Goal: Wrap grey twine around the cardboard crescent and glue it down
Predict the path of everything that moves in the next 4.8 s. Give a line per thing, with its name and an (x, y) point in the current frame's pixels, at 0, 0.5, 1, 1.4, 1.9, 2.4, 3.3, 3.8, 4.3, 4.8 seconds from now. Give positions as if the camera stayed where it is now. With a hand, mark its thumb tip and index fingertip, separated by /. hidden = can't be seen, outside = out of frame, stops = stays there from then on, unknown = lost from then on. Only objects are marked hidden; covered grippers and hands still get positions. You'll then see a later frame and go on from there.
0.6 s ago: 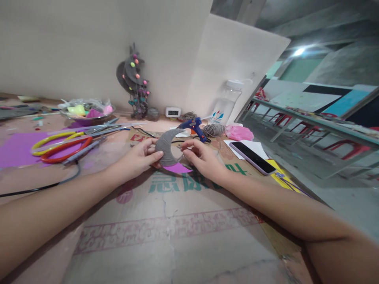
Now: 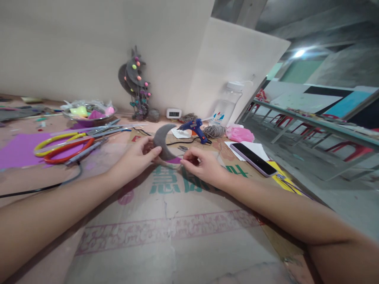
blue hot glue gun: (193, 127) (193, 127) (193, 127) (193, 127) (193, 126) (210, 123) (207, 127) (207, 130) (208, 132) (213, 123)
small white paper piece: (181, 133) (181, 133) (181, 133) (181, 133) (181, 133) (187, 126) (178, 156) stops
left hand: (166, 148)/(166, 144) (165, 147)/(164, 152) (167, 147)/(168, 151) (167, 150)/(164, 156) (165, 143)/(159, 155) stops
right hand: (182, 161)/(185, 163) (178, 174)/(173, 174) (176, 162)/(176, 165) (186, 146)/(191, 156) (197, 137)/(198, 127) (203, 129)/(204, 137) (201, 134)/(204, 135) (204, 134)/(208, 140) (213, 139)/(222, 143) (182, 161)/(177, 157)

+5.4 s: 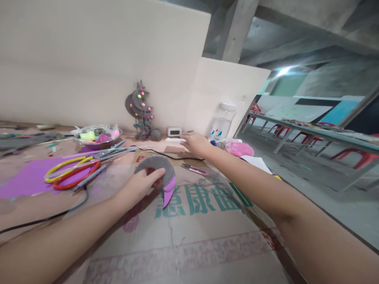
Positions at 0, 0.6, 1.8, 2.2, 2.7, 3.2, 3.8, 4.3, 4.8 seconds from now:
blue hot glue gun: (214, 144) (208, 149) (190, 142) (190, 142) (191, 142) (190, 142) (201, 135) (199, 170) (194, 182)
left hand: (166, 170)/(161, 178) (167, 169)/(160, 179) (166, 167)/(160, 178) (164, 165)/(159, 175) (166, 166)/(160, 175) (167, 166)/(160, 177) (166, 165)/(160, 178) (164, 163)/(161, 176) (161, 163)/(158, 176)
right hand: (181, 142)/(180, 138) (215, 153)/(219, 150) (193, 157)/(194, 159) (176, 195)/(173, 186) (202, 152)/(201, 146) (190, 148)/(194, 145) (198, 141)/(195, 144) (194, 176)/(194, 180) (188, 192)/(199, 189)

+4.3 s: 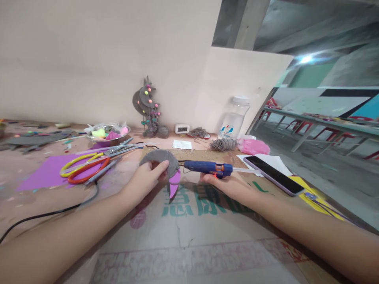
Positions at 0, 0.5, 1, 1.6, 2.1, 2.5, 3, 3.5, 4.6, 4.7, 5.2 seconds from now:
blue hot glue gun: (207, 168) (203, 181) (201, 182) (201, 181) (202, 181) (202, 181) (203, 179) (204, 177) (210, 162) (214, 152) (195, 135)
right hand: (203, 175)/(202, 178) (196, 190)/(208, 188) (195, 191)/(206, 189) (196, 191)/(206, 189) (195, 192)/(207, 189) (196, 190)/(206, 189) (197, 188)/(204, 188) (199, 185)/(202, 183) (205, 167)/(206, 168) (210, 156)/(209, 163) (193, 139)/(197, 140)

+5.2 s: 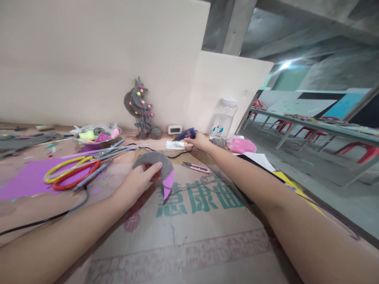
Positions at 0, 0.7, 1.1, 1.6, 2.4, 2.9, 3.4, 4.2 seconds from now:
twine-wrapped purple cardboard crescent: (163, 161) (162, 160) (163, 161) (165, 161) (168, 164) (171, 162) (172, 159) (172, 158)
left hand: (163, 162)/(161, 173) (162, 162)/(162, 169) (165, 163)/(164, 169) (166, 165)/(165, 167) (169, 169)/(169, 176) (169, 166)/(167, 177) (173, 185)/(178, 163) (174, 184)/(178, 162)
right hand: (185, 139)/(189, 140) (181, 172)/(182, 169) (178, 179)/(179, 178) (180, 176)/(179, 178) (180, 175)/(177, 178) (180, 175)/(180, 179) (180, 172)/(180, 178) (179, 177)/(178, 179)

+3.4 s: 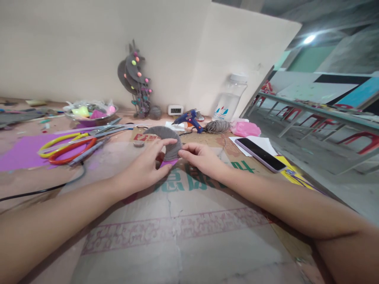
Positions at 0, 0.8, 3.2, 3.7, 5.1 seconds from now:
right hand: (179, 151)/(179, 157) (178, 156)/(177, 158) (178, 160)/(180, 165) (178, 161)/(180, 167) (194, 138)/(198, 143)

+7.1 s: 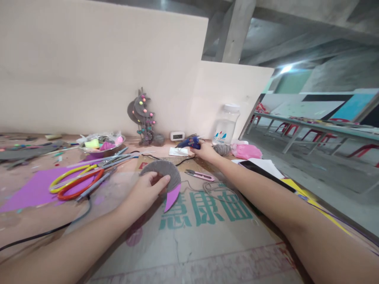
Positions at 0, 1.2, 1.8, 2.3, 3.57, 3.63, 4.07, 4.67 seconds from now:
twine-wrapped purple cardboard crescent: (171, 170) (170, 169) (170, 168) (169, 168) (157, 170) stops
blue hot glue gun: (190, 143) (205, 166) (209, 172) (203, 180) (205, 178) (205, 177) (199, 186) (197, 188)
left hand: (172, 175)/(164, 188) (170, 174)/(164, 187) (170, 174)/(165, 188) (170, 174)/(166, 187) (168, 173)/(165, 178) (168, 173)/(165, 176) (161, 167)/(160, 174) (163, 168)/(161, 175)
right hand: (191, 149)/(193, 145) (197, 173)/(191, 174) (201, 180)/(192, 173) (195, 189)/(190, 182) (197, 183)/(197, 179) (197, 184)/(197, 181) (193, 195)/(198, 191) (192, 199)/(196, 190)

